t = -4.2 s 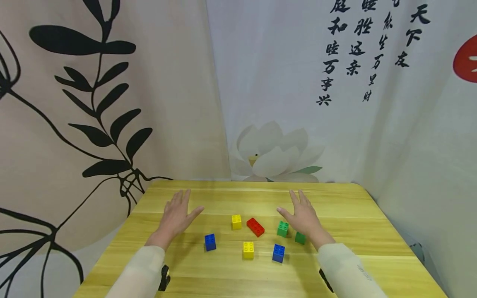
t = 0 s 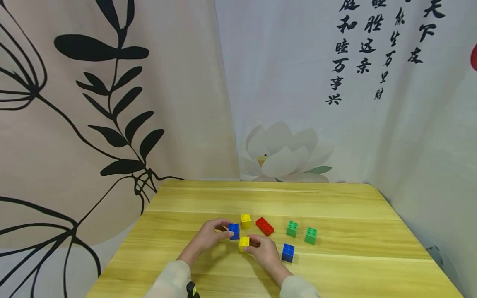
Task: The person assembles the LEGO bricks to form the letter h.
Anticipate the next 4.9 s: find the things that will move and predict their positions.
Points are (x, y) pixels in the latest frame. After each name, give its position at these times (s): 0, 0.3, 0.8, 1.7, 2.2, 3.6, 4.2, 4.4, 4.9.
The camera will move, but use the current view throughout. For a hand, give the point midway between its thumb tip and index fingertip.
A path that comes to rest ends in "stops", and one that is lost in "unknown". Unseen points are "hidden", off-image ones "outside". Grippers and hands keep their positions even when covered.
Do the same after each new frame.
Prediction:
left hand: (229, 229) (233, 230) (235, 234) (236, 234) (235, 230) (251, 208) (275, 222) (279, 228) (281, 244)
right hand: (240, 242) (237, 244) (236, 244) (236, 243) (240, 240) (277, 214) (311, 217) (314, 221) (311, 230)

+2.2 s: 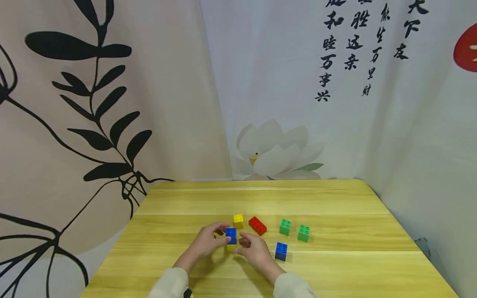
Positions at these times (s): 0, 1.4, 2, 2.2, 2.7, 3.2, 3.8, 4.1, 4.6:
green square brick: (304, 233) (304, 233) (304, 233) (304, 233) (304, 233) (304, 233) (303, 232) (304, 230) (293, 229)
left hand: (227, 232) (243, 208) (267, 222) (271, 228) (273, 243) (276, 247) (277, 246) (280, 243) (280, 242)
right hand: (232, 241) (269, 214) (303, 215) (305, 218) (303, 228) (301, 230) (301, 231) (300, 228) (289, 227)

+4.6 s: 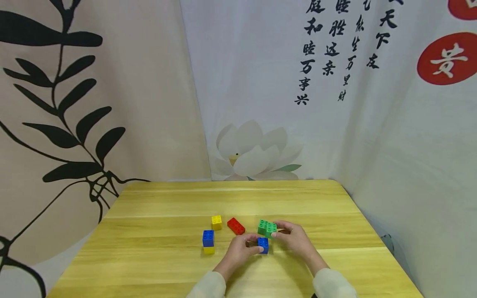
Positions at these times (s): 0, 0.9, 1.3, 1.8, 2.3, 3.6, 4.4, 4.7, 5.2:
green square brick: (271, 230) (264, 237) stops
left hand: (258, 243) (258, 243) (258, 244) (258, 244) (257, 241) (219, 203) (197, 212) (194, 218) (193, 224)
right hand: (268, 228) (260, 235) (260, 236) (261, 236) (261, 236) (244, 211) (228, 222) (230, 224) (234, 225)

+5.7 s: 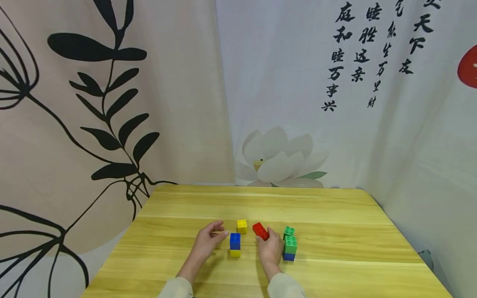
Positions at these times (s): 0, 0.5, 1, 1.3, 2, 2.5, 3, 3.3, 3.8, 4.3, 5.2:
blue square brick: (236, 241) (236, 241) (236, 241) (236, 241) (240, 241) (250, 241) (263, 241) (270, 243) (273, 243) (275, 245) (276, 247)
yellow square brick: (236, 253) (236, 253) (236, 253) (236, 253) (240, 253) (250, 253) (262, 253) (269, 254) (273, 255) stops
red rectangular brick: (261, 231) (260, 232) (260, 232) (257, 229) (258, 217) (266, 211) (279, 215) (285, 221) (286, 229) (283, 234) (282, 236)
left hand: (221, 227) (224, 230) (227, 234) (229, 235) (234, 235) (245, 236) (257, 237) (264, 237) (269, 238) (270, 238) (270, 234)
right hand: (258, 232) (258, 234) (257, 234) (255, 231) (255, 219) (265, 213) (277, 216) (283, 220) (284, 229) (281, 234) (280, 236)

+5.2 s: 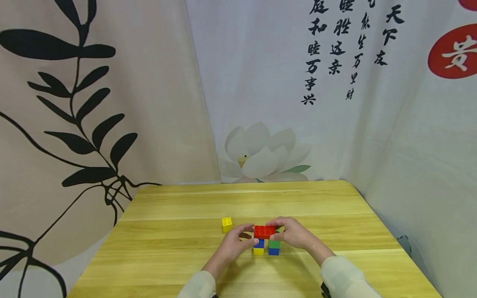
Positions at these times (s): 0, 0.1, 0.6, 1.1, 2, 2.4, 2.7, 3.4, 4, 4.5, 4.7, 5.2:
right hand: (263, 232) (262, 232) (261, 233) (262, 232) (263, 231) (270, 237) (272, 238) (266, 233) (266, 233) (267, 235) (266, 236) (270, 239)

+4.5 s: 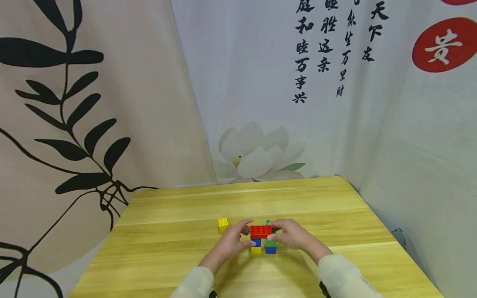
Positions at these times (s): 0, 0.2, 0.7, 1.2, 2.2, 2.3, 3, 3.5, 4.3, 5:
blue square brick: (256, 243) (256, 243) (256, 243) (256, 243) (256, 243) (256, 243) (256, 244) (250, 245) (234, 247) (235, 247)
yellow square brick: (256, 250) (256, 250) (256, 250) (256, 250) (256, 250) (256, 250) (256, 250) (250, 251) (234, 254) (234, 254)
blue square brick: (271, 250) (271, 250) (271, 250) (271, 249) (270, 250) (270, 250) (270, 250) (264, 251) (249, 253) (249, 253)
green square brick: (271, 243) (271, 243) (271, 241) (271, 241) (270, 244) (270, 244) (270, 243) (265, 244) (249, 245) (250, 244)
red rectangular brick: (261, 232) (260, 231) (261, 232) (261, 231) (260, 232) (260, 232) (261, 232) (255, 233) (239, 235) (238, 235)
left hand: (251, 230) (252, 229) (254, 230) (253, 230) (253, 231) (253, 231) (251, 231) (245, 232) (230, 235) (230, 235)
right hand: (262, 234) (262, 235) (266, 237) (265, 235) (260, 233) (260, 233) (261, 231) (256, 232) (241, 234) (244, 237)

